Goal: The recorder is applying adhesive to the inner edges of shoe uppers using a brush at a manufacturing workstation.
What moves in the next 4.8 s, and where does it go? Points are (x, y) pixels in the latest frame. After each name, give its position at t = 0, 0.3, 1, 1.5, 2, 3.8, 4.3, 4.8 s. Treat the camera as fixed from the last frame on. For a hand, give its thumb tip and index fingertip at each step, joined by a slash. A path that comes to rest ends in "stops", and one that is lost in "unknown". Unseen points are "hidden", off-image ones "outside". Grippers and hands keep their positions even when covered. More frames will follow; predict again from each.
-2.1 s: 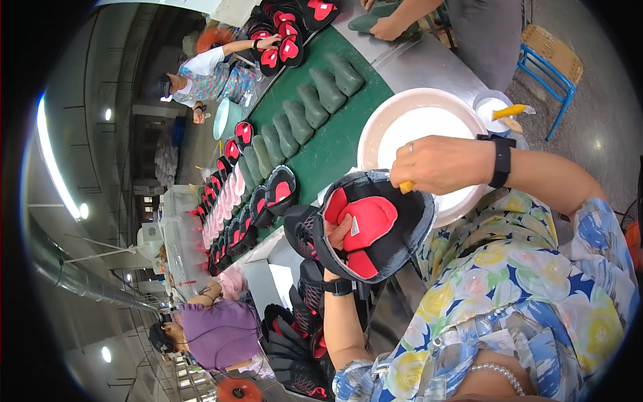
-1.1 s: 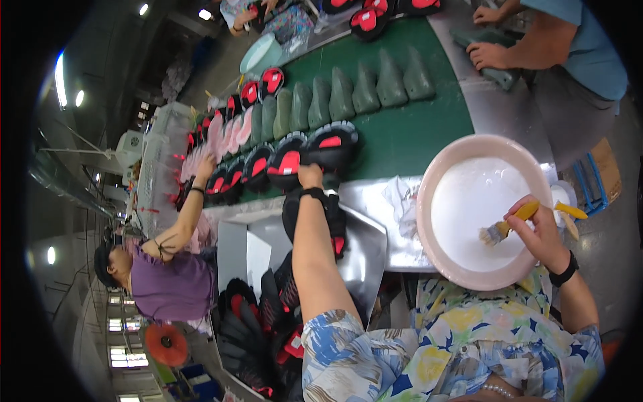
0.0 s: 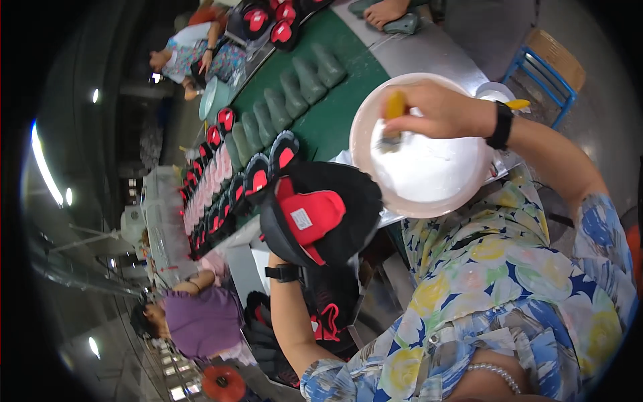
yellow-handled glue brush: (393, 121) (405, 96) (398, 139) (367, 225) (385, 143) (451, 125) (457, 132) (471, 135)
black and red shoe upper: (320, 213) (343, 179) (320, 171) (408, 239) (382, 211) (303, 141) (313, 140) (313, 140)
left hand: (265, 214)/(268, 197) (300, 196)/(304, 178) (296, 180)/(298, 165) (338, 196)/(338, 181) (326, 204)/(327, 190) (314, 164)/(310, 158) (320, 166)/(319, 167) (322, 231)/(314, 203)
right hand: (392, 129)/(395, 118) (392, 107)/(409, 94) (391, 140)/(399, 131) (381, 232)/(371, 228) (381, 152)/(386, 141) (454, 124)/(454, 119) (458, 128)/(457, 123) (473, 124)/(470, 120)

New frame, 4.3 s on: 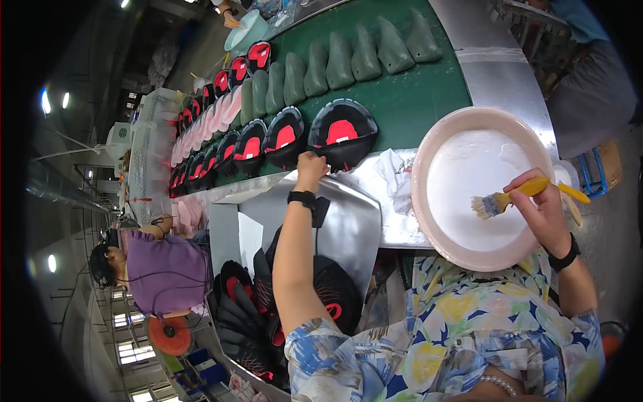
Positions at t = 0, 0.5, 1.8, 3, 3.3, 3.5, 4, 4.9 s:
yellow-handled glue brush: (510, 197) (520, 205) (497, 157) (521, 207) (469, 243) (474, 200) (476, 225) (512, 202)
black and red shoe upper: (330, 293) (330, 293) (413, 222) (430, 247) (449, 276) (458, 262) (470, 278) (410, 204)
left hand: (331, 155)/(329, 154) (322, 238)/(319, 200) (367, 192)/(365, 169) (392, 221)/(387, 190) (417, 233)/(409, 200) (420, 227)/(417, 199) (414, 228)/(413, 204) (336, 195)/(335, 177)
right hand: (514, 194)/(515, 188) (528, 196)/(526, 189) (500, 166)/(500, 155) (512, 229)/(517, 209) (466, 258)/(468, 244) (471, 216)/(475, 198) (483, 228)/(484, 222) (504, 215)/(510, 204)

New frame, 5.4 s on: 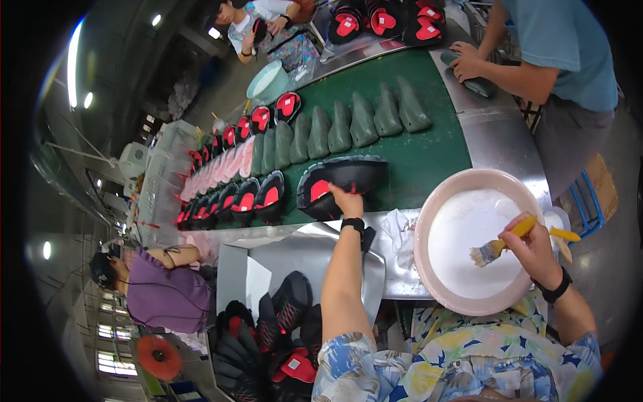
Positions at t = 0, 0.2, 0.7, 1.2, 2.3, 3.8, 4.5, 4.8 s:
yellow-handled glue brush: (502, 241) (515, 231) (516, 234) (519, 249) (480, 243) (519, 223) (504, 244) (495, 260)
black and red shoe upper: hidden hidden hidden (326, 345) (327, 276) (415, 253) (450, 291) (442, 288)
left hand: (355, 189)/(334, 182) (363, 199)/(356, 189) (345, 204)/(340, 194) (322, 306)/(317, 288) (311, 298)/(292, 270) (384, 257)/(385, 234) (423, 272)/(423, 256) (416, 268)/(415, 251)
right hand: (507, 239)/(509, 233) (520, 222)/(521, 218) (521, 226)/(521, 221) (525, 239)/(523, 234) (482, 254)/(479, 243) (520, 228)/(519, 214) (500, 247)/(501, 237) (499, 269)/(499, 259)

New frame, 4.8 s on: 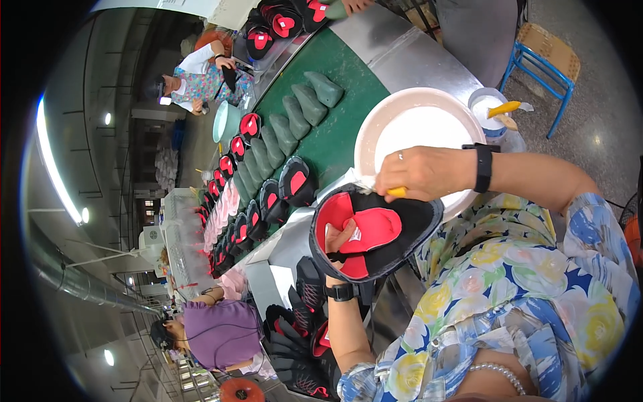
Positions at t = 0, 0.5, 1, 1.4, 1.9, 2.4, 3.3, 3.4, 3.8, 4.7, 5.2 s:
yellow-handled glue brush: (385, 189) (404, 158) (409, 152) (446, 141) (453, 138) (444, 150) (397, 127) (408, 115) (420, 129) (386, 177) (426, 144)
black and red shoe upper: (374, 231) (363, 226) (329, 212) (302, 176) (306, 161) stops
black and red shoe upper: hidden hidden hidden hidden hidden (347, 306) (368, 213) (361, 198) (369, 181) (409, 233) (392, 210)
left hand: (354, 224)/(349, 210) (341, 222)/(334, 209) (318, 229)/(303, 218) (308, 190)/(296, 189) (303, 191)/(297, 189) (359, 308)/(344, 286) (309, 216)/(293, 200) (315, 210)/(297, 193) (339, 199)/(314, 183) (371, 214)/(364, 197) (356, 218)/(350, 202)
right hand: (394, 195)/(389, 187) (402, 174)/(400, 159) (410, 159)/(409, 148) (447, 137)/(447, 130) (453, 131)/(451, 127) (441, 145)/(442, 139) (397, 134)/(398, 122) (402, 126)/(409, 111) (411, 121)/(424, 124) (396, 186)/(388, 169) (414, 145)/(420, 137)

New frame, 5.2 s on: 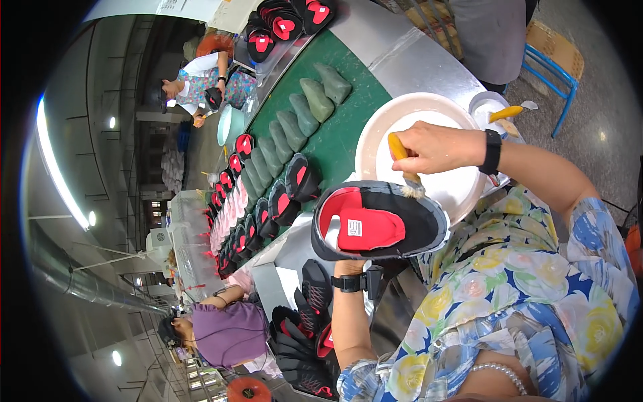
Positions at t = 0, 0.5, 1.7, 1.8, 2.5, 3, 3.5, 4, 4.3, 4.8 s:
yellow-handled glue brush: (405, 165) (392, 163) (449, 140) (448, 143) (451, 164) (412, 179) (427, 151) (390, 118) (402, 132) (403, 152)
black and red shoe upper: (380, 221) (372, 221) (308, 161) stops
black and red shoe upper: (315, 285) (315, 285) (315, 285) (315, 285) (315, 285) (354, 258) (325, 251) (347, 210) (338, 195) (329, 190)
left hand: (348, 228)/(343, 212) (346, 236)/(342, 221) (302, 236)/(284, 233) (309, 249)/(294, 250) (324, 255)/(317, 236) (343, 270)/(343, 252) (307, 260)/(302, 246) (331, 224)/(326, 207) (353, 212)/(348, 195) (337, 190)/(331, 175)
right hand: (393, 167)/(399, 157) (396, 180)/(396, 166) (448, 129)/(447, 128) (447, 132)/(446, 131) (449, 157)/(449, 151) (409, 187)/(413, 176) (427, 163)/(427, 153) (382, 131)/(391, 118) (394, 127)/(409, 125) (396, 147)/(406, 145)

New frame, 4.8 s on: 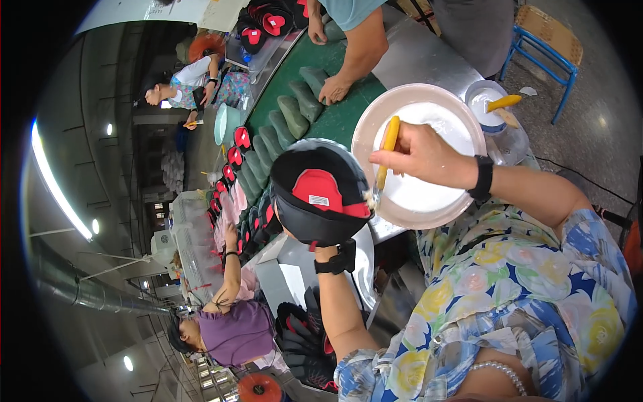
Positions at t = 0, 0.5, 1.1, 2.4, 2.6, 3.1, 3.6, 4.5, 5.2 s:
yellow-handled glue brush: (384, 161) (350, 233) (401, 152) (412, 156) (430, 125) (456, 115) (452, 125) (460, 141) (459, 144)
black and red shoe upper: (320, 195) (398, 253) (380, 227) (344, 201) (316, 190) (333, 143) (315, 158) stops
stack of black shoe uppers: hidden hidden (314, 276) (314, 276) (314, 276) (314, 276) (314, 276) (336, 249) (336, 248)
left hand: (328, 195)/(321, 180) (360, 220)/(352, 205) (349, 223)/(342, 209) (335, 213)/(330, 201) (311, 194)/(306, 185) (331, 161)/(316, 150) (342, 257)/(325, 240) (302, 240)/(309, 248) (351, 319)/(334, 298)
right hand: (375, 157)/(387, 152) (363, 246)/(355, 232) (394, 160)/(402, 150) (413, 166)/(414, 156) (431, 123)/(433, 117) (457, 110)/(455, 107) (452, 114)/(451, 113) (459, 129)/(458, 124) (456, 133)/(455, 130)

